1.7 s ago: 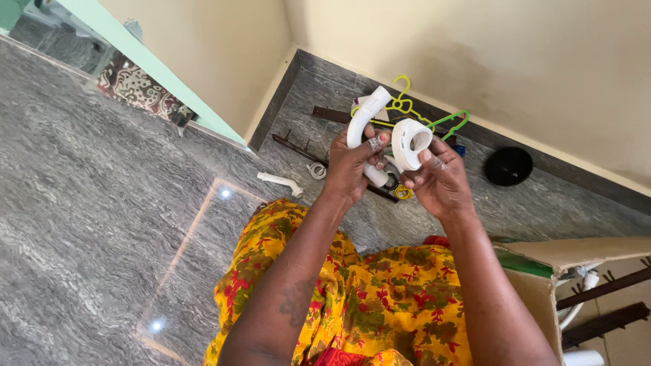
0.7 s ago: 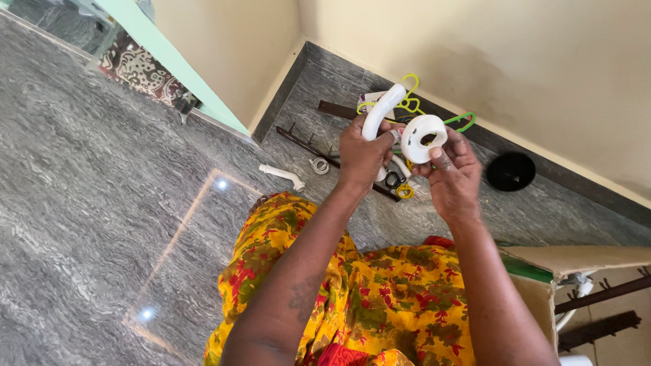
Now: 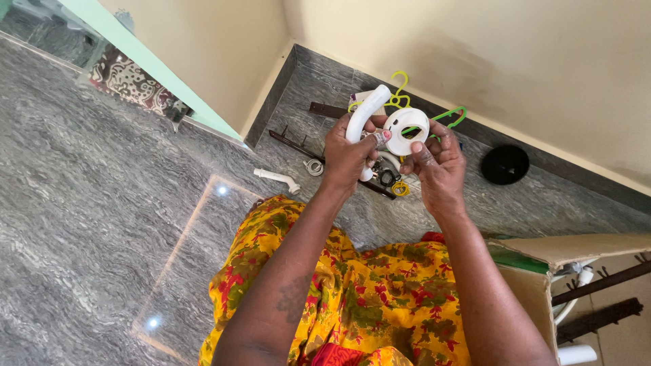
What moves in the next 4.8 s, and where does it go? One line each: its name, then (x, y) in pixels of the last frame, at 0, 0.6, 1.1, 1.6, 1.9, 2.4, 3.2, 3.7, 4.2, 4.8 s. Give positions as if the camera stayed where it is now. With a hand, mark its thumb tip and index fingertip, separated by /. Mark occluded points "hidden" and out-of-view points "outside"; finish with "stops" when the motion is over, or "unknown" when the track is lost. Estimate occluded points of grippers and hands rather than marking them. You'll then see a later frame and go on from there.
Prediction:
plain white curved pipe bend: (357, 122) (368, 124) (371, 147) (358, 135) (372, 136) (368, 137) (394, 140) (393, 140) (390, 142) (371, 141)
round white plastic lamp holder: (406, 131) (443, 131) (445, 140) (451, 132) (407, 140) (428, 138) (431, 143) (446, 142) (451, 148) (451, 156)
left hand: (381, 135)/(371, 127) (379, 126)/(380, 137) (374, 133)/(383, 162) (352, 117)/(369, 142) (358, 115)/(390, 135) (354, 116)/(386, 136) (379, 118)/(414, 140) (379, 117)/(415, 141) (382, 121)/(410, 143) (357, 117)/(391, 139)
right hand: (416, 144)/(423, 123) (443, 143)/(428, 121) (457, 138)/(432, 123) (450, 138)/(444, 122) (425, 143)/(422, 130) (443, 145)/(441, 127) (457, 151)/(450, 136) (471, 157)/(460, 136) (460, 151)/(441, 136) (455, 158)/(435, 139)

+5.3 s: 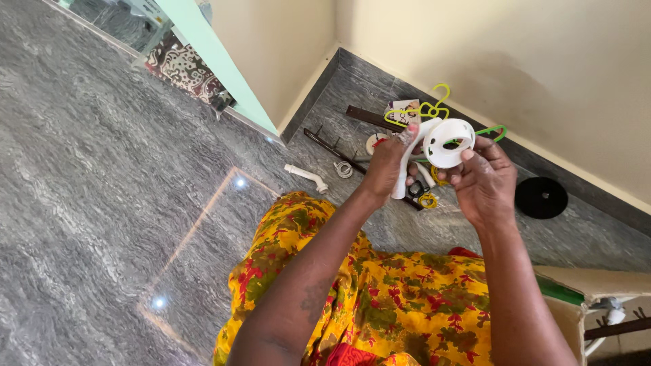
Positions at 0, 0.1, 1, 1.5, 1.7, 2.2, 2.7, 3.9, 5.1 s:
plain white curved pipe bend: (408, 148) (410, 153) (450, 205) hidden hidden hidden hidden hidden hidden
round white plastic lamp holder: (449, 143) (449, 142) (497, 192) (636, 321) hidden hidden hidden hidden hidden
white angled spout pipe with collars: (306, 175) (306, 175) (306, 175) (306, 175) (306, 175) (306, 175) (306, 175) (328, 184) (415, 144)
white pipe bend with black cable ties: hidden hidden hidden hidden hidden hidden hidden (329, 201) (455, 183)
left hand: (410, 128)/(426, 145) (418, 132)/(429, 144) (463, 188)/(465, 192) (427, 221)/(406, 203) (400, 219)/(382, 199) (333, 203)/(319, 188) (331, 210)/(318, 192) (292, 202)/(290, 180) (428, 153)/(432, 160)
right hand: (467, 151)/(469, 140) (467, 152)/(468, 141) (501, 194)/(502, 179) (637, 314)/outside (616, 267)/(638, 260) (344, 260)/(347, 237) (337, 234)/(341, 222) (338, 222)/(336, 211) (425, 205)/(425, 191)

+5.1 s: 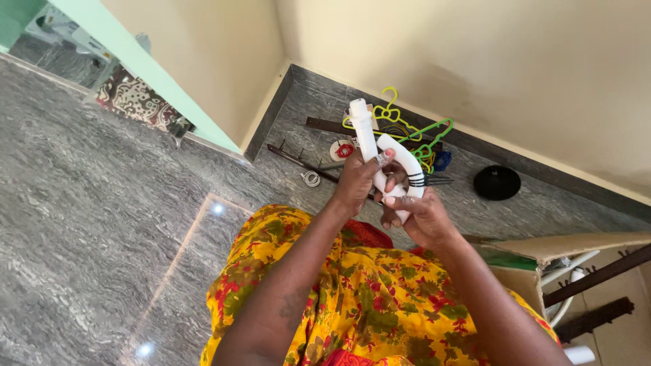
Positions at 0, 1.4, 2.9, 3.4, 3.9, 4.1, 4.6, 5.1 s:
white angled spout pipe with collars: (367, 145) (350, 155) (362, 157) (368, 163) (371, 163) (370, 162) (368, 162) (365, 158)
white pipe bend with black cable ties: (415, 177) (388, 150) (397, 157) (402, 164) (402, 165) (402, 163) (398, 179) (460, 147)
left hand: (388, 154)/(393, 160) (364, 148)/(368, 131) (376, 160)/(378, 145) (382, 166)/(385, 148) (386, 166)/(389, 150) (383, 164)/(386, 149) (388, 165)/(391, 160) (380, 166)/(371, 152)
right hand: (392, 201)/(391, 189) (419, 162)/(412, 159) (414, 171)/(396, 165) (410, 171)/(399, 165) (407, 175)/(399, 163) (406, 174)/(398, 166) (403, 186)/(398, 158) (464, 146)/(456, 136)

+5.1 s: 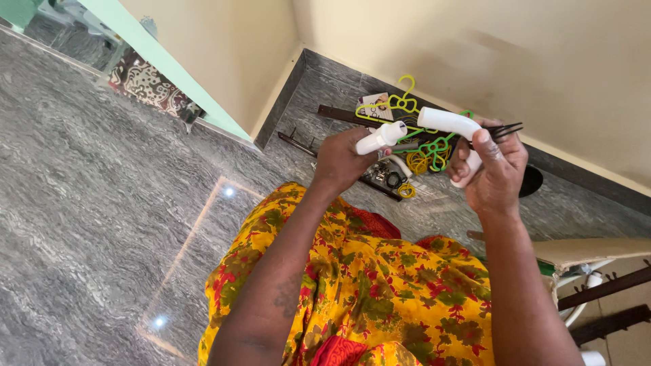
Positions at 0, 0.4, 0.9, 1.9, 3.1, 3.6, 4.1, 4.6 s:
white angled spout pipe with collars: (372, 142) (371, 147) (366, 156) (374, 151) (380, 158) (378, 166) (362, 165) (376, 140)
white pipe bend with black cable ties: (478, 136) (476, 143) (469, 154) (493, 142) (480, 154) (471, 166) (465, 166) (489, 155)
left hand: (391, 153)/(381, 138) (382, 154)/(376, 146) (374, 161)/(370, 156) (372, 158)/(366, 150) (380, 168)/(380, 158) (376, 173)/(375, 165) (399, 177)/(391, 154) (394, 146)/(385, 132)
right hand: (483, 136)/(475, 124) (474, 144)/(474, 134) (458, 158)/(463, 146) (506, 145)/(498, 123) (462, 163)/(473, 145) (451, 174)/(458, 157) (449, 171)/(453, 167) (467, 160)/(479, 146)

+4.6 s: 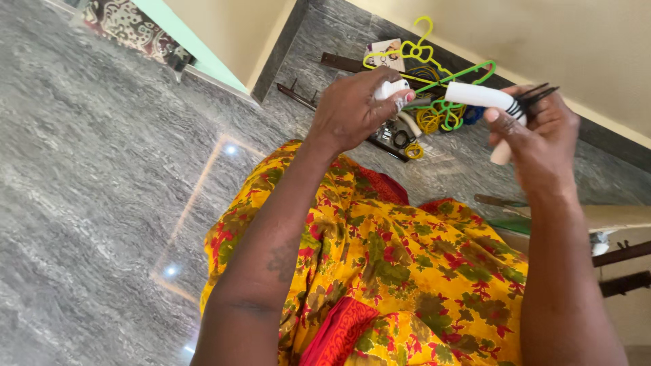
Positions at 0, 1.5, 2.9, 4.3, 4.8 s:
white angled spout pipe with collars: (384, 91) (350, 78) (275, 26) (268, 27) (315, 32)
white pipe bend with black cable ties: (513, 108) (437, 161) (367, 131) (376, 108) (412, 118)
left hand: (406, 98)/(395, 82) (302, 16)/(341, 21) (309, 37)/(315, 54) (291, 27)/(312, 46) (338, 40)/(355, 57)
right hand: (488, 114)/(502, 98) (419, 153)/(427, 129) (397, 119)/(379, 117) (407, 129)/(389, 139) (409, 129)/(394, 130)

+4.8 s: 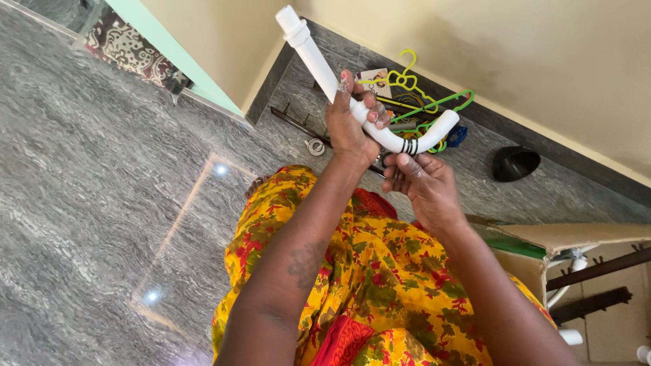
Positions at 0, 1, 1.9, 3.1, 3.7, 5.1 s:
white angled spout pipe with collars: (320, 68) (283, 61) (276, 65) (320, 71) (320, 81) (315, 70)
white pipe bend with black cable ties: (408, 146) (380, 138) (378, 141) (394, 157) (401, 162) (386, 146)
left hand: (341, 76)/(356, 91) (304, 66)/(322, 82) (298, 70)/(317, 85) (338, 80)/(351, 97) (351, 91)/(377, 94) (347, 89)/(352, 101)
right hand: (405, 156)/(392, 157) (397, 156)/(390, 153) (381, 155)/(376, 153) (387, 164)/(389, 138) (405, 138)/(390, 139) (406, 144)/(396, 142)

